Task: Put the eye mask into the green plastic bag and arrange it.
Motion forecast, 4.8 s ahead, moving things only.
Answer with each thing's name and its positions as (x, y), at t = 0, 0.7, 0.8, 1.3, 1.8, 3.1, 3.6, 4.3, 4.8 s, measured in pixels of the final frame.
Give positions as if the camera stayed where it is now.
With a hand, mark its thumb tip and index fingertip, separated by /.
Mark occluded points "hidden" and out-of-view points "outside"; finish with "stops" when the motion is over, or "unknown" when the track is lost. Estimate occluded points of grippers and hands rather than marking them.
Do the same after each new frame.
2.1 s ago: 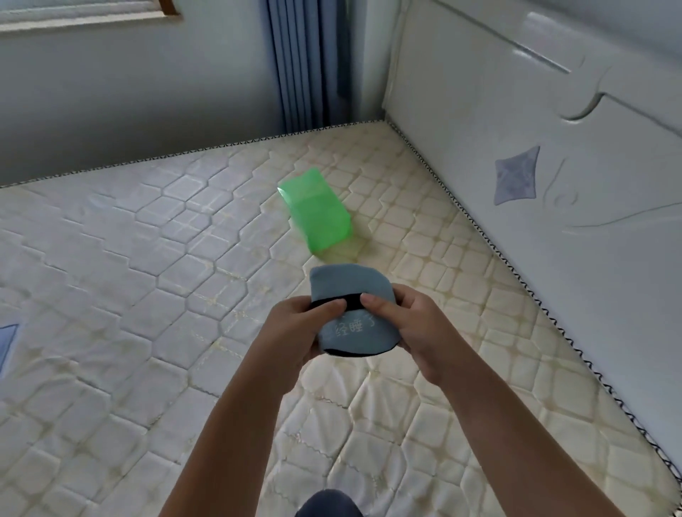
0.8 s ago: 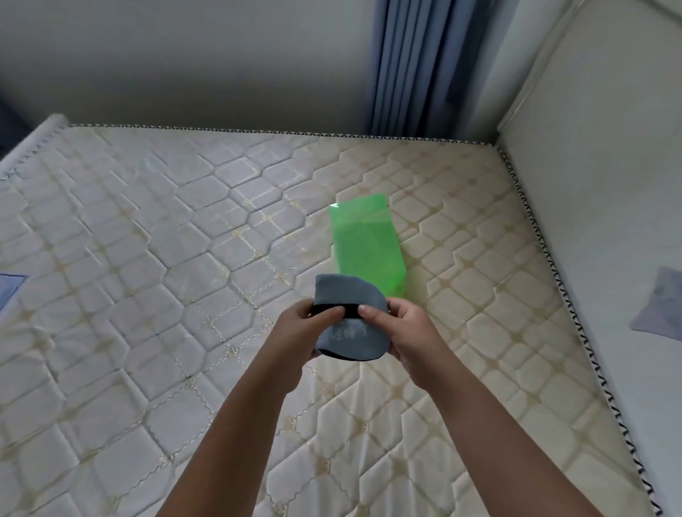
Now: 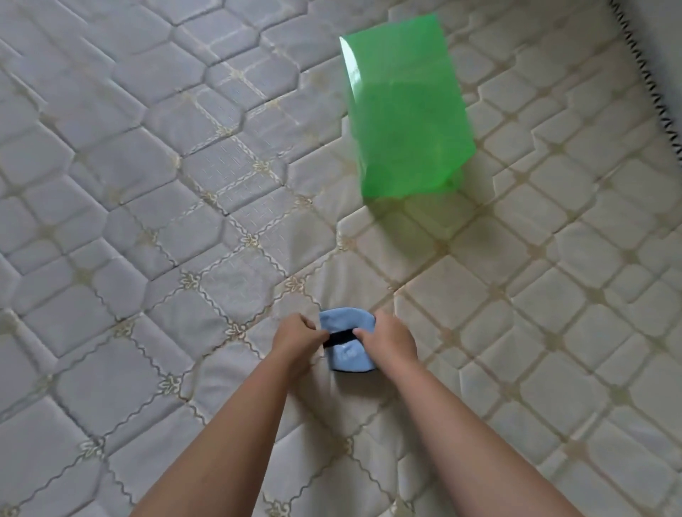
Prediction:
green translucent plastic bag: (407, 109) (407, 109) (407, 109) (407, 109) (407, 102) (470, 284) (503, 411) (444, 434) (432, 442)
left hand: (323, 334)/(317, 332) (348, 332)/(310, 327) (349, 332)/(310, 326) (348, 333)/(307, 324) (349, 331)/(307, 323) (322, 368)/(302, 363) outside/(416, 486) outside/(371, 499) outside/(353, 478)
right hand: (357, 326)/(371, 321) (365, 225)/(366, 230) (368, 206)/(367, 218) (371, 149)/(360, 182) (371, 169)/(371, 176) (450, 381)/(445, 397) outside outside outside

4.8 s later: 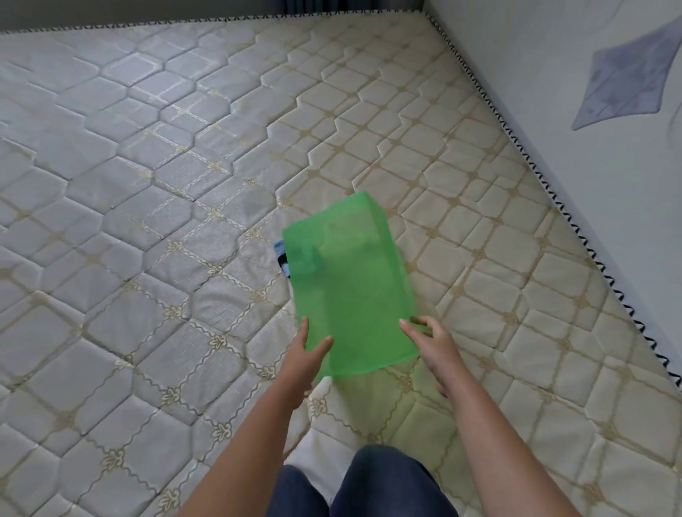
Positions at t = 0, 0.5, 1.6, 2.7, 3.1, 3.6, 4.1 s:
green translucent plastic bag: (352, 286) (328, 298) (304, 305) outside outside outside outside
left hand: (333, 336)/(306, 313) (291, 323)/(280, 322) (259, 330)/(214, 310) outside/(651, 129) outside outside outside/(636, 512)
right hand: (397, 320)/(405, 317) (329, 320)/(331, 323) (319, 310)/(315, 305) (621, 97)/(602, 118) outside outside outside/(627, 486)

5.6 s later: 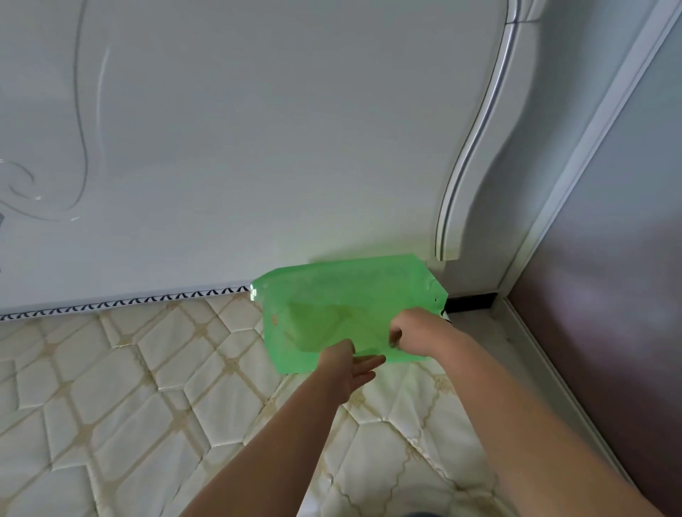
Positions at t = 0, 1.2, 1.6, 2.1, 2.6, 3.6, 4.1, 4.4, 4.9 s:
blue eye mask with black strap: outside outside outside outside outside (201, 499) (282, 458) (289, 465) (308, 439)
green translucent plastic bag: (347, 312) (362, 301) stops
left hand: (352, 354)/(357, 348) outside outside outside outside (133, 515)/(130, 474) (163, 495)/(185, 476) (195, 479)/(224, 506) (309, 507)/(251, 428)
right hand: (403, 337)/(388, 341) outside outside outside outside (168, 512)/(179, 481) (273, 461)/(278, 438) (280, 456)/(291, 445) (288, 466)/(291, 440)

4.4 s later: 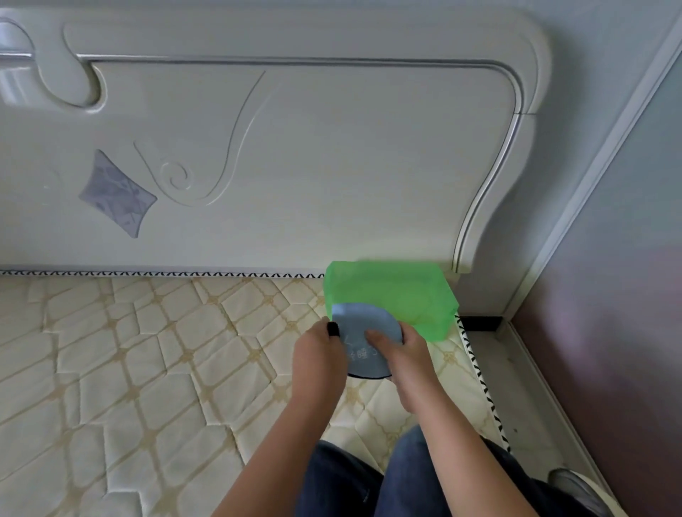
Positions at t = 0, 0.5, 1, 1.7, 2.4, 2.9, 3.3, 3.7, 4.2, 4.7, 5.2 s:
blue eye mask with black strap: (365, 340) (378, 327) (385, 339) (382, 321) (355, 296) (346, 297) (346, 291) (350, 290) (337, 338) stops
green translucent plastic bag: (392, 295) (392, 295) (392, 295) (390, 301) (389, 299) (391, 300) (389, 302) (387, 302) (388, 298) (381, 301) (380, 304)
left hand: (323, 331)/(338, 344) (378, 356)/(350, 314) (362, 339)/(383, 326) (339, 291)/(342, 291) (330, 246)/(325, 229) (343, 235)/(335, 226) (337, 241)/(330, 230) (333, 246)/(327, 237) (336, 263)/(324, 251) (331, 286)/(322, 279) (330, 296)/(321, 296)
right hand: (366, 328)/(373, 322) (375, 324)/(373, 319) (383, 329)/(384, 327) (381, 307)/(383, 301) (356, 285)/(358, 281) (348, 289)/(355, 291) (351, 285)/(358, 282) (360, 293)/(357, 287) (358, 293)/(354, 296) (396, 271)/(390, 267) (424, 303)/(443, 308)

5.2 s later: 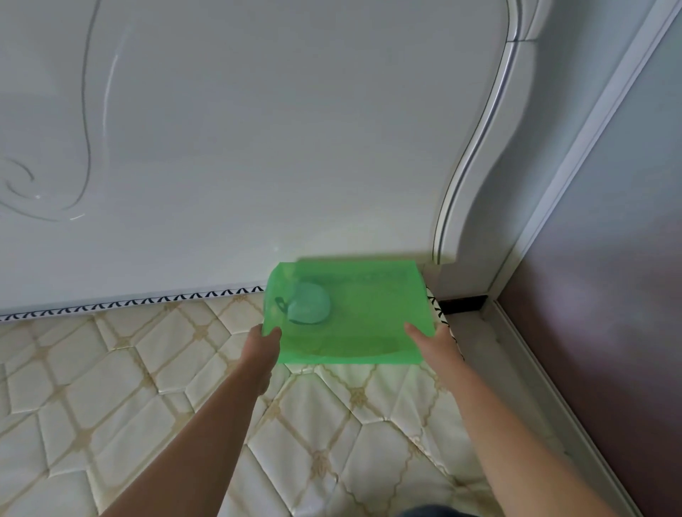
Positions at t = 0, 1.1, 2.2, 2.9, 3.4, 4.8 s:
green translucent plastic bag: (350, 311) (344, 405) (343, 408) (343, 399) (345, 396) (345, 406)
left hand: (276, 329)/(266, 326) (248, 444)/(238, 429) (241, 463)/(246, 446) (263, 388)/(240, 375) (266, 382)/(263, 370) (249, 428)/(245, 431)
right hand: (403, 324)/(429, 321) (422, 429)/(450, 418) (431, 443)/(440, 433) (421, 407)/(430, 383) (416, 385)/(422, 370) (425, 417)/(444, 410)

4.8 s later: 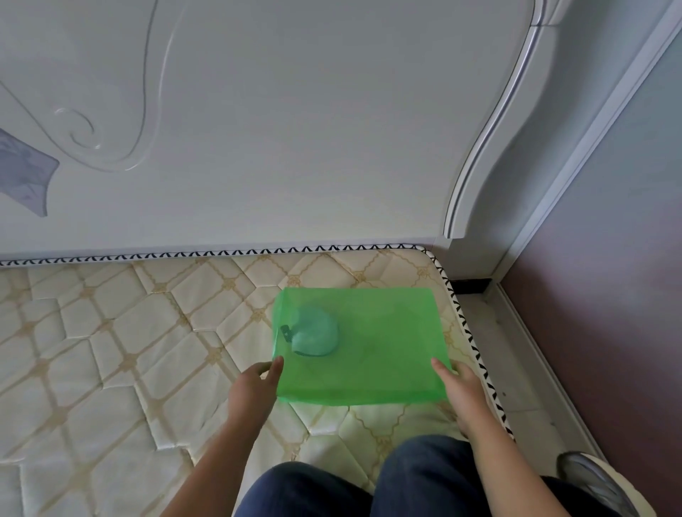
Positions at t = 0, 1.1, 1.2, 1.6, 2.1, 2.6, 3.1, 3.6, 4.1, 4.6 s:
left hand: (279, 354)/(273, 361) (282, 380)/(289, 386) (282, 379)/(288, 386) (290, 352)/(273, 330) (292, 325)/(272, 314) (280, 331)/(287, 346) (283, 355)/(314, 381) (285, 363)/(299, 370) (284, 368)/(294, 370) (279, 364)/(266, 329)
right hand: (429, 358)/(445, 358) (435, 370)/(443, 385) (436, 371)/(445, 387) (436, 367)/(443, 384) (435, 364)/(442, 386) (433, 368)/(440, 382) (434, 367)/(445, 371) (434, 365)/(442, 372) (432, 374)/(440, 377) (435, 365)/(443, 340)

